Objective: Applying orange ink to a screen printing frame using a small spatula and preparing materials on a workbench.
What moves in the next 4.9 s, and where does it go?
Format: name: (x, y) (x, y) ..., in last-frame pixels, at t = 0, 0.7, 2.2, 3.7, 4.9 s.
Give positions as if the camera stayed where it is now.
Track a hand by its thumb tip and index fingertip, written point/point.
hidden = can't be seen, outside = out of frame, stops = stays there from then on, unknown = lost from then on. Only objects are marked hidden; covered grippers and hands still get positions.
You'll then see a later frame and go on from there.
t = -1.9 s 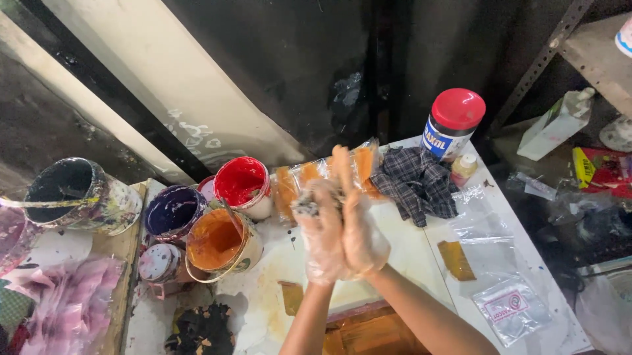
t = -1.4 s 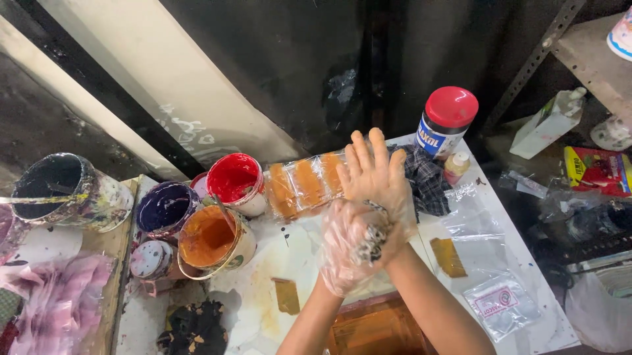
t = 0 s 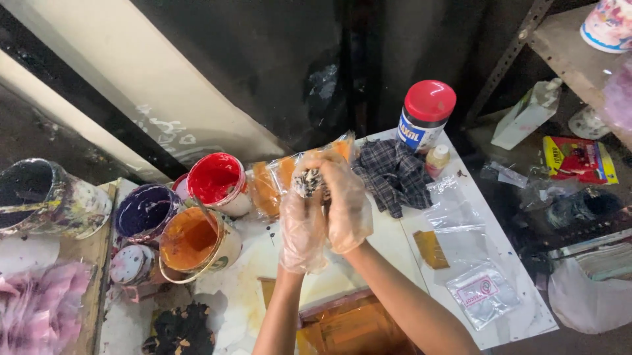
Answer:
black and white patterned rag: (310, 183) (384, 151) (379, 157) stops
clear plastic sheet: (458, 222) (458, 222) (458, 222) (457, 228) (406, 156)
left hand: (323, 192)/(319, 173) (384, 150)/(375, 147) (444, 177)/(449, 181) (434, 191)/(432, 191) (367, 123)/(371, 124)
right hand: (318, 177)/(315, 170) (455, 119)/(435, 154) (469, 152)/(460, 183) (461, 200)/(458, 202) (456, 217)/(468, 214)

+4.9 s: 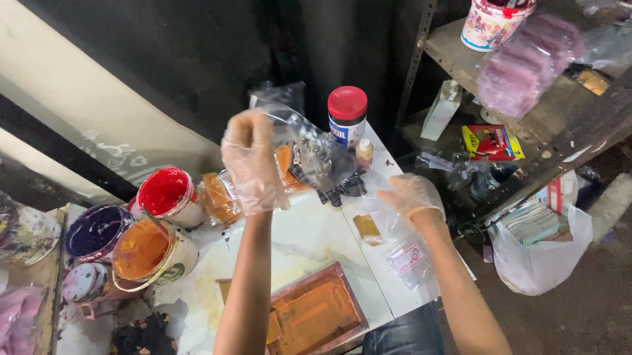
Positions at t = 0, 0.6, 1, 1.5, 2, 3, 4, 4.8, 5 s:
clear plastic sheet: (301, 138) (306, 161) (315, 195) (300, 213) (281, 238) stops
left hand: (264, 114)/(269, 116) (283, 144)/(288, 145) (285, 161)/(265, 125) (269, 231)/(278, 190) (242, 263)/(241, 244) (232, 256)/(236, 261) (232, 251)/(237, 254) (236, 256)/(235, 260) (235, 257)/(235, 260)
right hand: (378, 195)/(392, 192) (337, 178)/(338, 158) (328, 171)/(326, 172) (331, 177)/(328, 176) (324, 223)/(327, 229) (318, 221)/(329, 226) (317, 218)/(325, 218) (328, 215)/(332, 213) (329, 215)/(333, 214)

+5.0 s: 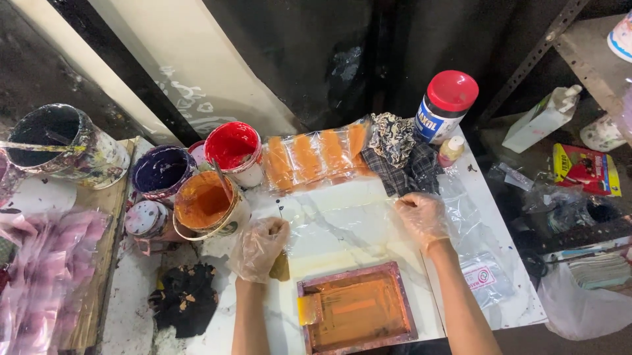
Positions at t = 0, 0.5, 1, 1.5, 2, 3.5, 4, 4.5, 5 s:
clear plastic sheet: (339, 223) (340, 223) (340, 222) (340, 222) (340, 222) (386, 220) stops
screen printing frame: (357, 309) (357, 309) (357, 309) (357, 309) (357, 309) (357, 309) (357, 309) (353, 308) (356, 246)
small yellow squeegee: (310, 310) (310, 310) (310, 310) (310, 310) (310, 310) (310, 310) (310, 310) (310, 310) (320, 206)
left hand: (289, 227)/(287, 229) (285, 226)/(284, 229) (286, 229)/(283, 219) (284, 229)/(281, 216) (283, 223)/(279, 211) (241, 159)/(265, 133) (240, 145)/(250, 176) (233, 158)/(242, 178) (268, 177)/(281, 179)
right hand: (391, 207)/(394, 207) (394, 209)/(396, 205) (397, 204)/(399, 202) (396, 204)/(401, 202) (398, 204)/(404, 195) (301, 236)/(299, 218) (311, 248)/(309, 250) (337, 282)/(343, 275) (364, 216)/(369, 223)

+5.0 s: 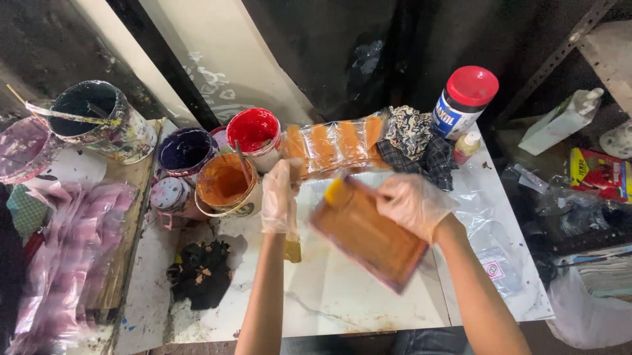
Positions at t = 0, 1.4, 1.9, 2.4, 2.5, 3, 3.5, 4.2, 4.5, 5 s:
screen printing frame: (370, 233) (325, 144) (324, 163) (356, 183) (357, 181) (379, 174) (327, 216) (311, 222) stops
small yellow squeegee: (338, 192) (319, 97) (323, 119) (366, 142) (368, 144) (406, 131) (338, 178) (320, 190) stops
left hand: (289, 162)/(301, 164) (289, 133)/(288, 139) (294, 150)/(290, 148) (338, 167)/(328, 143) (341, 165)/(330, 141) (347, 160)/(339, 134) (305, 203)/(296, 186) (287, 210)/(280, 202) (287, 213)/(280, 205) (287, 209)/(279, 196)
right hand: (379, 204)/(384, 211) (388, 150)/(385, 142) (376, 144)/(369, 141) (368, 142)/(369, 128) (370, 148)/(372, 137) (404, 134)/(406, 129) (341, 182)/(339, 178) (322, 192)/(322, 188) stops

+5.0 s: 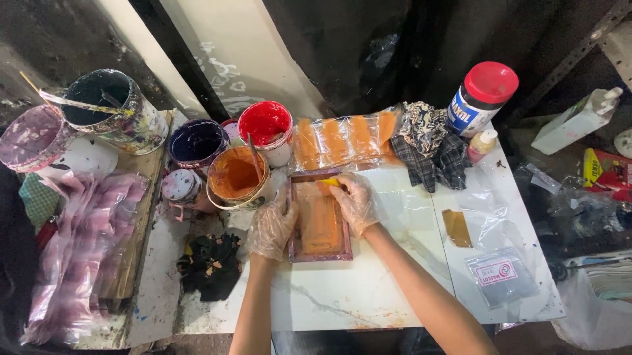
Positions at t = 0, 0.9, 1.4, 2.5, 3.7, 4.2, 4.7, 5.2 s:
small yellow squeegee: (328, 184) (327, 185) (327, 185) (307, 196) (312, 239) (307, 184) (311, 237) (304, 186)
left hand: (295, 205)/(287, 191) (296, 201)/(290, 196) (294, 206)/(288, 200) (292, 201)/(286, 203) (292, 202)/(286, 190) (291, 208)/(287, 189) (290, 206)/(288, 182) (290, 196)/(290, 178)
right hand: (329, 188)/(329, 185) (328, 188)/(328, 183) (328, 188)/(327, 182) (314, 196)/(315, 199) (328, 243)/(329, 246) (315, 185)/(311, 184) (317, 238)/(315, 240) (308, 190)/(312, 191)

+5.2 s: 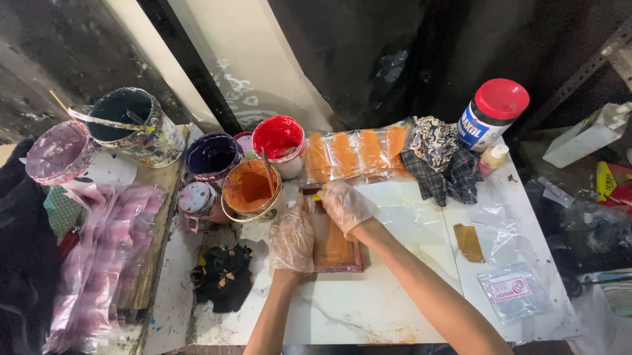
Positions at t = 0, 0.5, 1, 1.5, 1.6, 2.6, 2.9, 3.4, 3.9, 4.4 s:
small yellow squeegee: (318, 198) (323, 254) (319, 202) (325, 253) (324, 221) (320, 201) (322, 222) (320, 206) (326, 257) (323, 214)
left hand: (306, 209)/(306, 192) (306, 211)/(304, 191) (309, 214)/(302, 195) (305, 215)/(304, 193) (303, 219)/(299, 194) (300, 219)/(298, 204) (306, 213)/(304, 197) (305, 220)/(304, 206) (304, 215)/(306, 208) (304, 212)/(305, 194)
right hand: (322, 202)/(326, 203) (341, 255)/(329, 250) (330, 208)/(331, 209) (333, 252)/(334, 254) (324, 224)/(328, 222) (319, 210)/(325, 207) (328, 221)/(330, 223) (320, 214)/(325, 214) (331, 257)/(331, 255) (331, 212)/(331, 216)

